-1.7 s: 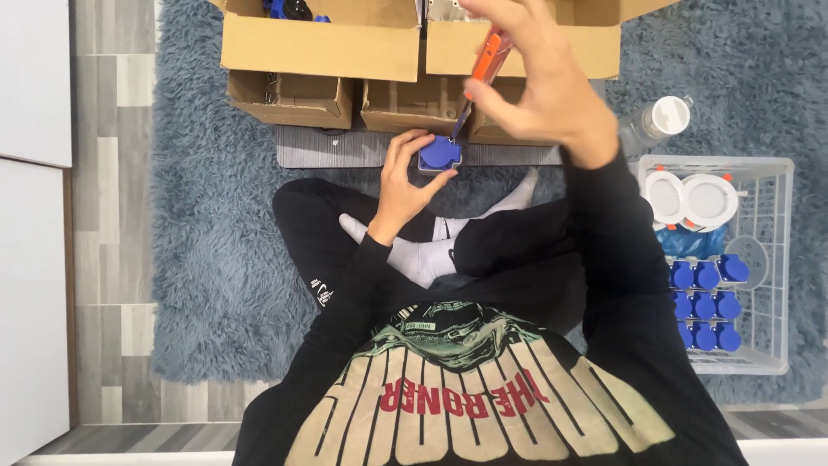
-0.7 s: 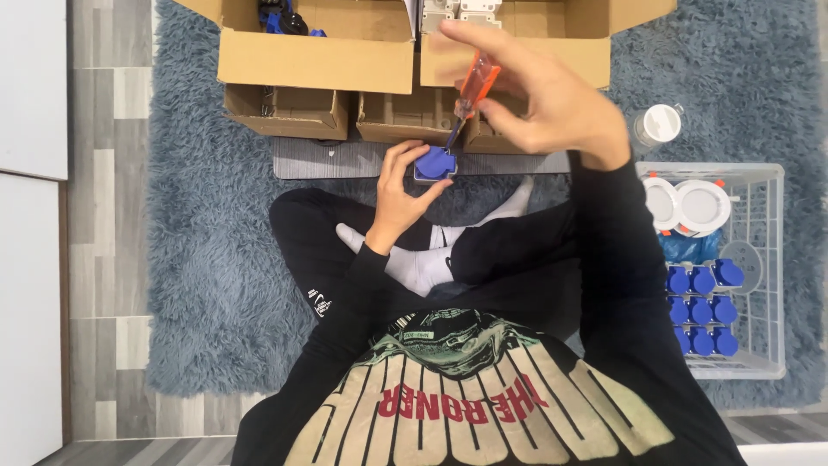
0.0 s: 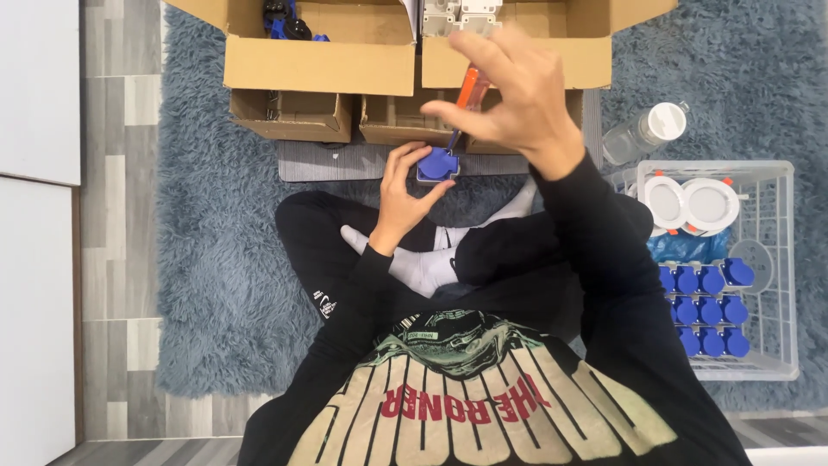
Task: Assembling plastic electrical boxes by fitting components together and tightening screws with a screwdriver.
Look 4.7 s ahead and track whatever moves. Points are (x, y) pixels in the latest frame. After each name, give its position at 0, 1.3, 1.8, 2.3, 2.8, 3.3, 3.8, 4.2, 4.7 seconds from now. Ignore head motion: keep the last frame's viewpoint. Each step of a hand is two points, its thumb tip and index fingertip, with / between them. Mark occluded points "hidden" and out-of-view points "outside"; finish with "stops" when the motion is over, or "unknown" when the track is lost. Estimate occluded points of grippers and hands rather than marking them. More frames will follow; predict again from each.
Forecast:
orange-handled screwdriver: (467, 98) (465, 96) (469, 103) (465, 113) (467, 123) (468, 119) (362, 101) (304, 98) (310, 101)
left hand: (452, 184)/(429, 149) (452, 184)/(427, 149) (452, 185)/(428, 150) (453, 185)/(429, 151) (453, 186)/(429, 152) (452, 185)/(429, 152) (457, 186)/(435, 152) (453, 191)/(441, 163) (457, 193)/(443, 162)
right hand: (431, 95)/(446, 40) (462, 115)/(442, 46) (430, 96)/(455, 42) (452, 122)/(452, 70) (469, 143)/(446, 88) (461, 128)/(471, 69) (388, 104)/(399, 68) (320, 115)/(314, 95) (321, 116)/(310, 97)

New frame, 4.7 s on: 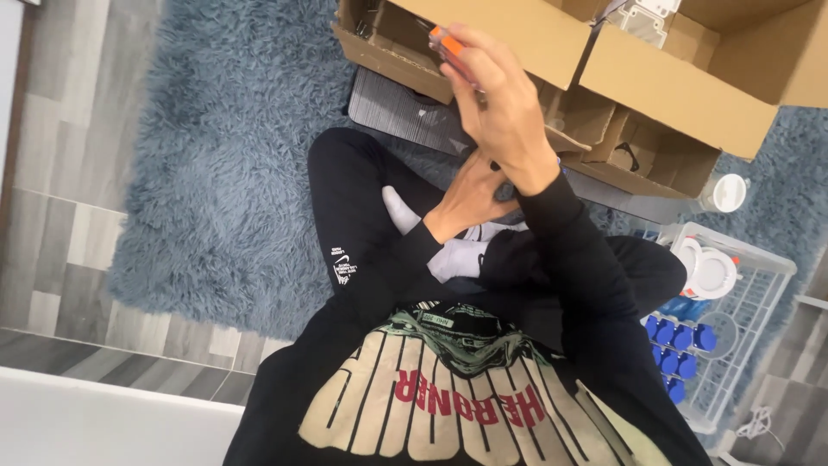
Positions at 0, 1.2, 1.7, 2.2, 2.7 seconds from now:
orange-handled screwdriver: (446, 44) (599, 193) (559, 250) (552, 260) (563, 261)
small metal screw: hidden (468, 136) (456, 208) (452, 215) (455, 238)
left hand: (523, 198)/(525, 161) (459, 142)/(459, 109) (451, 207)/(459, 197) (443, 211)/(449, 205) (450, 236)/(452, 229)
right hand: (447, 68)/(453, 42) (630, 210)/(669, 206) (586, 263)/(613, 258) (578, 275)/(606, 270) (593, 273)/(634, 262)

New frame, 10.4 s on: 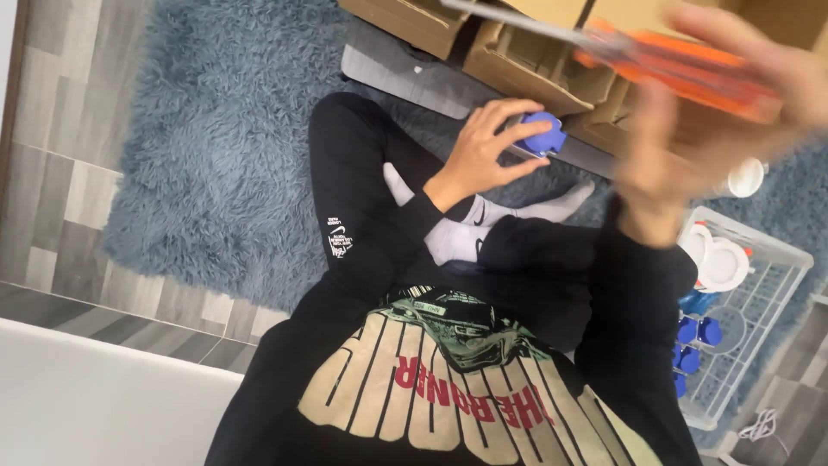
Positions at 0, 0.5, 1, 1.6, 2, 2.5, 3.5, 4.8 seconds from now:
orange-handled screwdriver: (621, 52) outside outside (601, 50) (608, 172) (574, 213) (561, 218) (477, 153)
small metal screw: hidden hidden hidden outside (468, 123) (464, 171) (441, 186) (504, 199)
left hand: (544, 159)/(549, 126) (528, 166)/(534, 132) (537, 163)/(539, 125) (476, 119)/(462, 74) (462, 134)/(465, 102) (458, 171)/(461, 164) (432, 182)/(440, 176) (487, 168)/(476, 97)
right hand: (654, 69)/(734, 45) outside (504, 14)/outside (620, 81)/(690, 77) (643, 193)/(691, 190) (603, 227)/(637, 224) (589, 229)/(621, 220) (524, 176)/(568, 145)

